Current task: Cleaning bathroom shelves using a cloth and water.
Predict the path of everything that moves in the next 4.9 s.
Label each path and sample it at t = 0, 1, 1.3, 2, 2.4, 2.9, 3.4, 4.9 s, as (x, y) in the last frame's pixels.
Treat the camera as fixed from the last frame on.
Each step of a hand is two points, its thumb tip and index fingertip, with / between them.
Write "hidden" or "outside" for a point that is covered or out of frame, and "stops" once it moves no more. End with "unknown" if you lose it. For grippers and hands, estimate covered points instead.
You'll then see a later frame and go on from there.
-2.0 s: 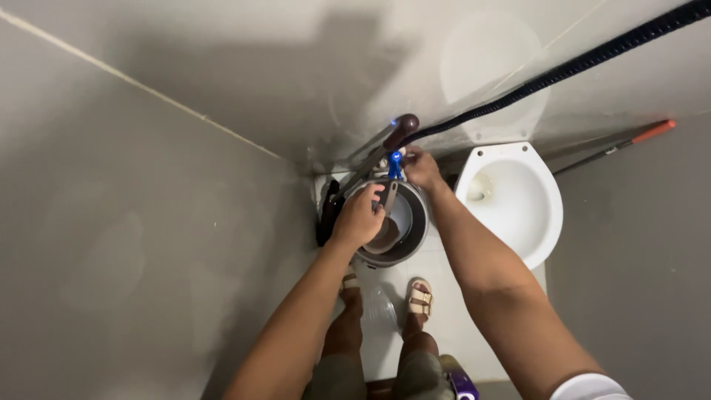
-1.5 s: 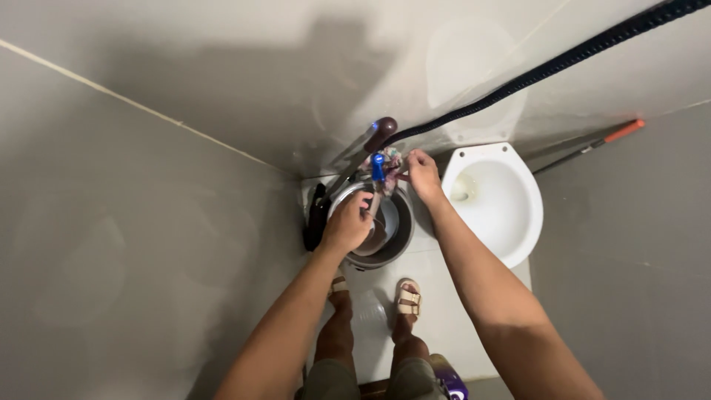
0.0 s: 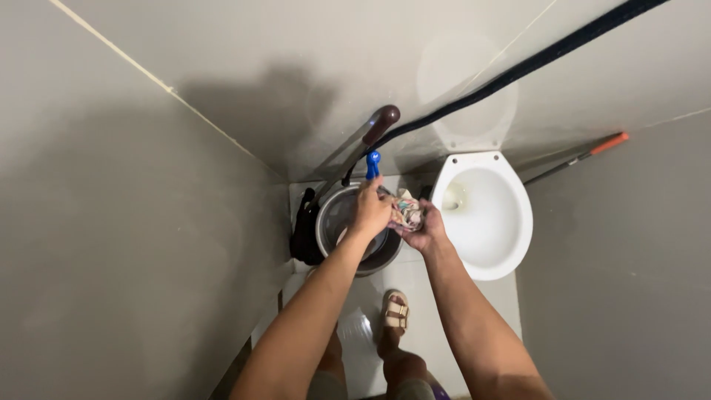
multicolored patterned cloth: (407, 211) (376, 225) (362, 227) (375, 243) (391, 247) (467, 264) (572, 277) hidden
pale pink water dipper: (372, 240) (372, 240) (372, 240) (342, 233) (347, 266) stops
left hand: (390, 196)/(381, 176) (350, 230)/(349, 219) (343, 227)/(343, 215) (349, 234)/(349, 228) (377, 227)/(378, 225) (445, 226)/(448, 224) (527, 217)/(548, 249) unknown
right hand: (416, 200)/(397, 197) (387, 220)/(381, 221) (362, 222)/(361, 213) (385, 232)/(372, 232) (399, 225)/(391, 229) (485, 235)/(424, 226) (630, 246)/(564, 214) unknown

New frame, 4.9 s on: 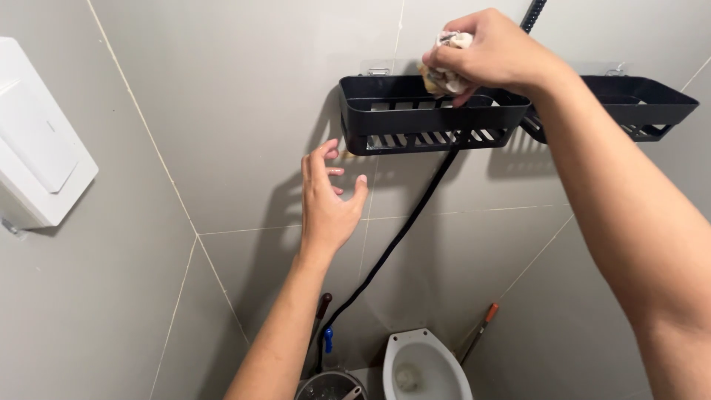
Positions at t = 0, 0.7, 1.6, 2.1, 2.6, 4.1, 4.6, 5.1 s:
multicolored patterned cloth: (447, 64) (368, 76) (455, 120) (440, 111) (400, 101) (386, 111) (462, 107) (463, 110)
left hand: (362, 181)/(335, 141) (366, 182)/(344, 155) (398, 165)/(340, 101) (397, 160)/(344, 97) (395, 161)/(348, 97) stops
right hand: (427, 57)/(436, 65) (352, 62)/(362, 70) (442, 100)/(436, 105) (455, 118)/(452, 107) (409, 100)/(409, 92) (402, 102)/(385, 108) (481, 120)/(467, 113) (474, 118)/(472, 117)

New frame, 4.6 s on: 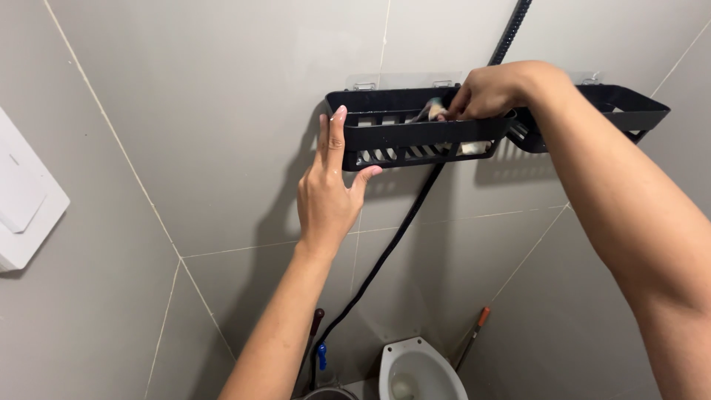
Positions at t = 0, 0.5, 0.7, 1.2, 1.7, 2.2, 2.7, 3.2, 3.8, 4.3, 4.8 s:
multicolored patterned cloth: (444, 114) (445, 117) (423, 111) (376, 113) (347, 117) (374, 100) (364, 136) (423, 108) (358, 109) (444, 106) (343, 110)
left hand: (383, 171)/(337, 109) (381, 172)/(333, 109) (381, 170)/(334, 106) (380, 170)/(331, 106) (378, 168)/(328, 105) (379, 170)/(330, 106) (377, 168)/(330, 104) (378, 169)/(326, 104) (374, 166)/(325, 101) stops
right hand: (463, 126)/(449, 120) (456, 125)/(454, 124) (446, 126)/(442, 116) (399, 127)/(396, 121) (362, 135)/(363, 126) (383, 108)/(387, 97) (372, 136)/(362, 130) (442, 109)/(444, 100) (374, 100)/(372, 93) (453, 103)/(475, 95) (339, 107)/(345, 111)

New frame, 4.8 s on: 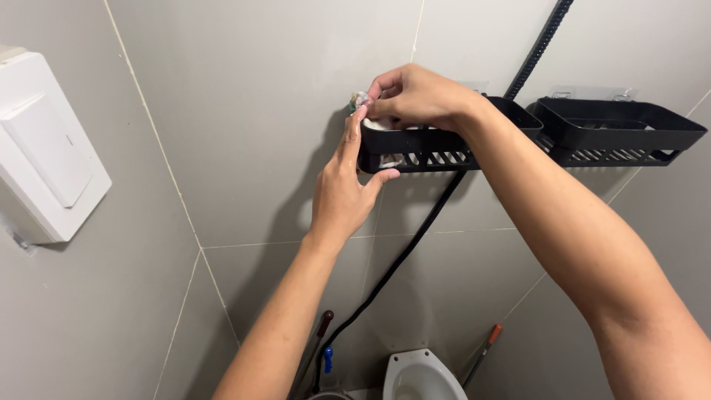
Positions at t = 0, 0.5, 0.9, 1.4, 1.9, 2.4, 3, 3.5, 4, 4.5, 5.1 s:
multicolored patterned cloth: (372, 117) (381, 126) (379, 125) (460, 128) (432, 118) (414, 121) (451, 120) (471, 123) (488, 155) (412, 157) (409, 160)
left hand: (398, 172)/(357, 103) (400, 174)/(357, 103) (398, 171)/(353, 100) (395, 174)/(351, 101) (397, 175)/(354, 101) (398, 178)/(355, 105) (398, 178)/(355, 103) (402, 179)/(357, 107) (403, 165)/(372, 110) (410, 178)/(362, 110) (410, 182)/(359, 109)
right hand: (369, 114)/(373, 117) (382, 120)/(372, 128) (388, 116)/(375, 128) (479, 126)/(476, 134) (417, 89)/(431, 92) (401, 88)/(414, 91) (437, 93)/(453, 91) (460, 110)/(481, 114) (480, 117)/(465, 128) (393, 109)/(370, 126) (377, 134)/(369, 132)

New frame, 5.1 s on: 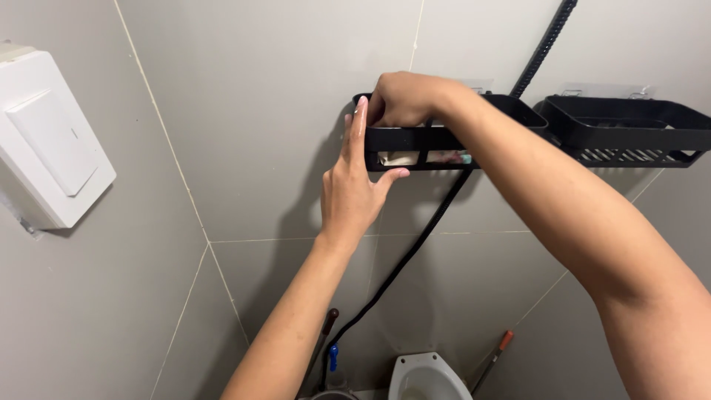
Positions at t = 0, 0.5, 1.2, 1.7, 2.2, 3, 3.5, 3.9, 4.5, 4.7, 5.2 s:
multicolored patterned cloth: (411, 153) (399, 122) (410, 97) (358, 112) (455, 67) (443, 105) (373, 102) (408, 110) (492, 119) (503, 124) (434, 121)
left hand: (409, 174)/(358, 100) (410, 173)/(358, 98) (321, 124)/(332, 135) (332, 120)/(336, 117) (355, 125)/(349, 142) (368, 149)/(360, 153) (407, 171)/(362, 97) (409, 176)/(367, 101) (402, 156)/(364, 103) (401, 155)/(365, 106) (397, 152)/(360, 111)
right hand: (380, 128)/(373, 126) (371, 103)/(368, 104) (408, 60)/(394, 60) (363, 108)/(352, 101) (459, 23)/(461, 17) (443, 119)/(442, 109) (372, 111)/(375, 107) (419, 129)/(412, 122) (510, 117)/(504, 103) (507, 130)/(513, 118) (445, 132)/(445, 129)

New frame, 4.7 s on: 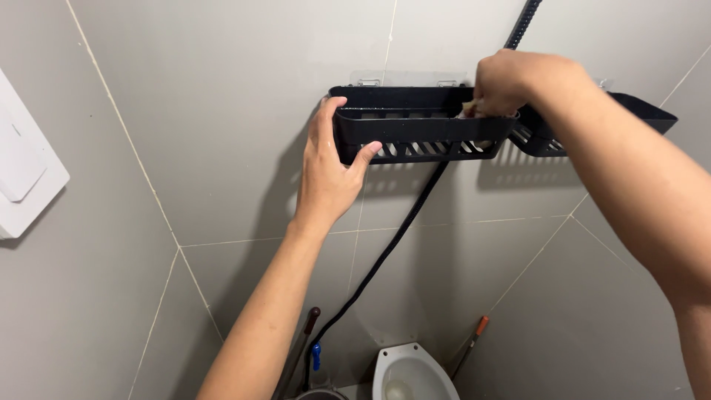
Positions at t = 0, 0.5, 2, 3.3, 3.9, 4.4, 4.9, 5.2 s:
multicolored patterned cloth: (473, 111) (408, 109) (413, 120) (463, 84) (504, 119) (556, 83) (538, 121) (527, 125)
left hand: (377, 143)/(339, 95) (373, 141)/(334, 100) (373, 139)/(333, 96) (370, 141)/(330, 95) (368, 144)/(323, 90) (369, 144)/(321, 88) (337, 101)/(326, 79) (319, 85)/(328, 85)
right hand: (478, 116)/(482, 104) (419, 120)/(419, 117) (422, 126)/(424, 115) (474, 80)/(475, 68) (506, 124)/(519, 106) (559, 75)/(558, 79) (541, 118)/(569, 119) (543, 127)/(534, 113)

